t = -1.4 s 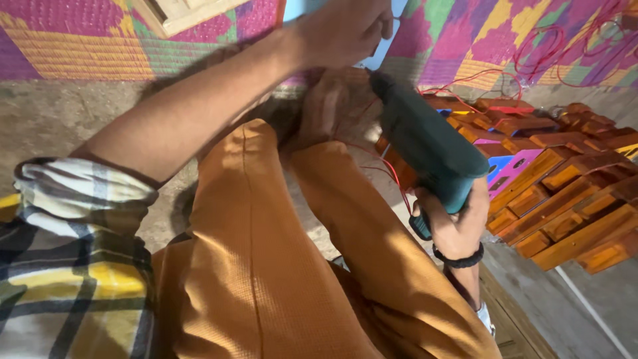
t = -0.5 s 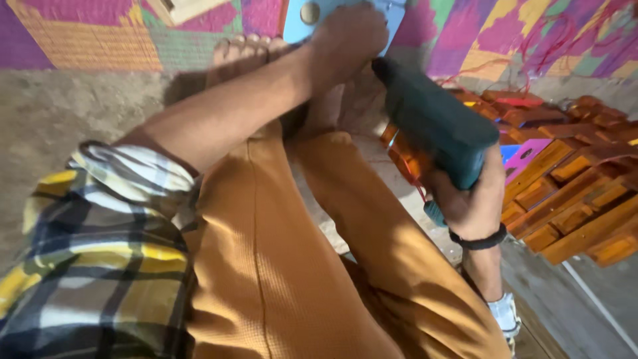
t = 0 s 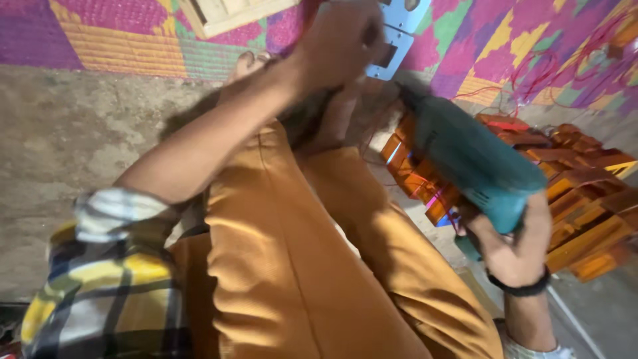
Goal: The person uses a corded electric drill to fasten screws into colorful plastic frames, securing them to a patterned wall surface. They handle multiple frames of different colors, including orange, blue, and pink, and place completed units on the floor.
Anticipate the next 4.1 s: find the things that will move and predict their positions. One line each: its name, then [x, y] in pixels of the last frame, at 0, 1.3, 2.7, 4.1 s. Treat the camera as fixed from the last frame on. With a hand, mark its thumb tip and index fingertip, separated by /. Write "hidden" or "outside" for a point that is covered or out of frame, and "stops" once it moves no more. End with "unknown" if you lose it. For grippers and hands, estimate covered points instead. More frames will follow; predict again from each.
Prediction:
teal electric drill: [477, 162] [388, 129] [424, 95] [434, 88]
left hand: [381, 46]/[374, 42] [332, 72]/[332, 54] [332, 52]/[324, 46] [353, 39]/[344, 33]
right hand: [471, 211]/[489, 169] [395, 183]/[406, 142] [422, 147]/[439, 110] [435, 140]/[453, 98]

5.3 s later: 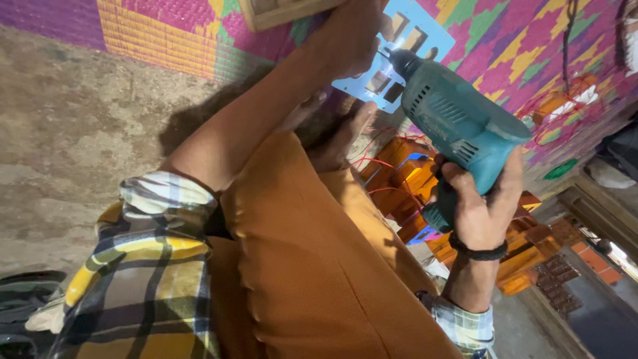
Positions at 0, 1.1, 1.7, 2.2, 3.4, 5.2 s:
teal electric drill: [461, 118] [453, 118] [454, 114] [451, 115] [505, 89] [569, 168]
left hand: [375, 39]/[386, 30] [381, 42]/[384, 32] [384, 43]/[382, 33] [386, 47]/[382, 38] outside [435, 37]/[425, 28]
right hand: [452, 166]/[476, 134] [447, 168]/[470, 135] [445, 164]/[470, 134] [444, 168]/[471, 134] [489, 140]/[523, 101] [544, 194]/[619, 171]

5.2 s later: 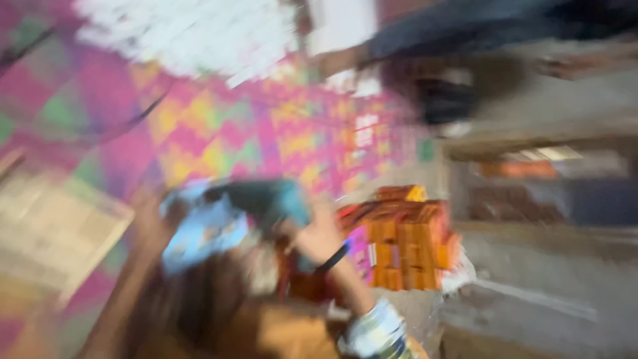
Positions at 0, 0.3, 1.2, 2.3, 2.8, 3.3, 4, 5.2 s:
teal electric drill: [269, 204] [291, 235] [283, 209] [281, 214] [275, 217] [268, 226] [314, 308] [307, 277]
wooden box with light blue faceplate: [199, 204] [199, 204] [199, 204] [282, 144] [279, 143] [279, 143] [279, 143] hidden
wooden box with light blue faceplate: [204, 239] [204, 239] [204, 239] [204, 239] [196, 246] [18, 129] [142, 205] [142, 205]
wooden box with dark blue faceplate: hidden [352, 270] [352, 270] [352, 270] [352, 270] [352, 270] [352, 270] [214, 259]
wooden box with pink faceplate: hidden [357, 264] [357, 264] [357, 264] [357, 264] [357, 264] [357, 264] [215, 232]
left hand: [184, 202]/[177, 203] [175, 225]/[171, 222] [31, 276]/[21, 239] [244, 141]/[240, 140] [194, 266]/[194, 231] [74, 169]/outside [294, 257]/[320, 221] [211, 271]/[206, 234]
right hand: [283, 221]/[283, 185] [300, 250]/[310, 220] [289, 221]/[298, 202] [289, 237]/[289, 203] [281, 238]/[287, 201] [268, 243]/[274, 212] [316, 336]/[323, 295] [320, 303]/[315, 270]

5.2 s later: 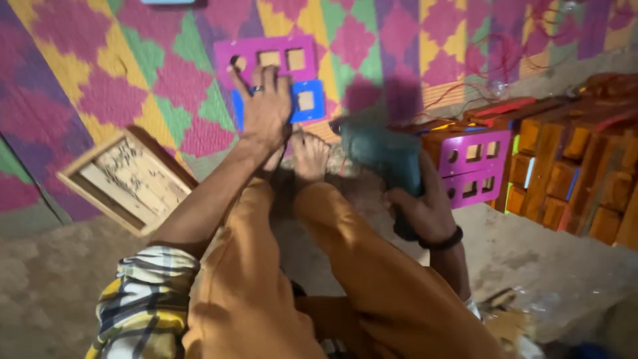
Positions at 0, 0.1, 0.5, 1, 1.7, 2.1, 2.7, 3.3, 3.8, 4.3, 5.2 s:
teal electric drill: [384, 158] [373, 143] [350, 138] [353, 135] [356, 137] [356, 132] [344, 123] [360, 102] [359, 99] [361, 97] [344, 81]
wooden box with pink faceplate: [266, 61] [263, 58] [238, 70] [221, 79] stops
left hand: [287, 122]/[282, 76] [287, 113]/[286, 76] [285, 98]/[286, 71] [291, 101]/[290, 75] [289, 104]/[288, 78] [309, 110]/[314, 105] [310, 107]/[316, 104] [309, 116]/[309, 103] [303, 85]/[302, 68] [312, 78]/[308, 64] [314, 73]/[314, 65]
right hand: [389, 195]/[399, 151] [379, 186]/[391, 142] [361, 180]/[367, 136] [361, 178]/[365, 138] [363, 180]/[367, 140] [365, 177]/[368, 137] [352, 160]/[360, 124] [371, 145]/[370, 109] [369, 134]/[368, 100] [372, 137]/[370, 101] [362, 116]/[360, 83]

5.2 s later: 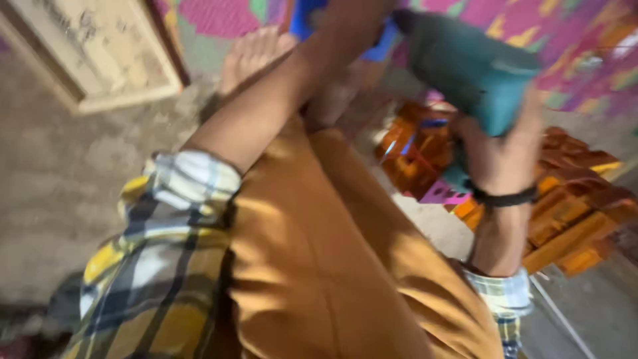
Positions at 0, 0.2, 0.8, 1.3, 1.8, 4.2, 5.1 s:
teal electric drill: [474, 72] [492, 86] [481, 78] [481, 78] [490, 61] [410, 106] [365, 113]
left hand: [398, 18]/[401, 8] [380, 26]/[392, 7] [390, 9]/outside [389, 14]/outside outside unknown
right hand: [464, 124]/[493, 88] [473, 146]/[498, 100] [472, 130]/[497, 85] [473, 128]/[497, 80] [490, 106]/[511, 56] [422, 160]/[437, 108] [387, 165]/[386, 119]

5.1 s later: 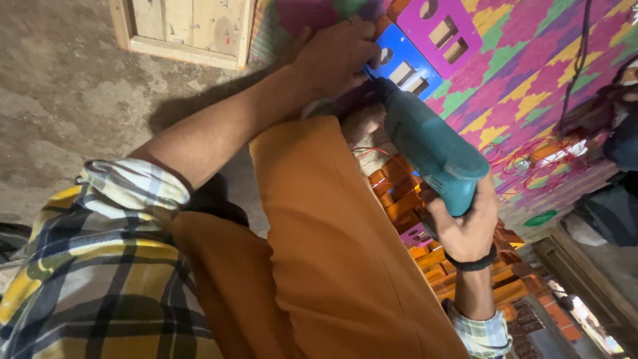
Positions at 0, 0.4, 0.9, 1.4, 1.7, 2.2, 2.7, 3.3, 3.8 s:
teal electric drill: [436, 148] [415, 142] [465, 123] [469, 121] [467, 121] [472, 117] [483, 111] [476, 118] [478, 107]
left hand: [365, 77]/[371, 67] [364, 80]/[370, 66] [374, 79]/[364, 69] [384, 29]/[382, 35] [385, 31]/[381, 36] [382, 57]/[380, 47] [388, 52]/[384, 48] [386, 40]/[380, 39] unknown
right hand: [437, 197]/[454, 159] [420, 190]/[442, 144] [452, 177]/[478, 140] [457, 170]/[483, 134] [455, 171]/[484, 134] [459, 161]/[480, 133] [464, 161]/[487, 127] [462, 164]/[487, 129] [467, 157]/[492, 123]

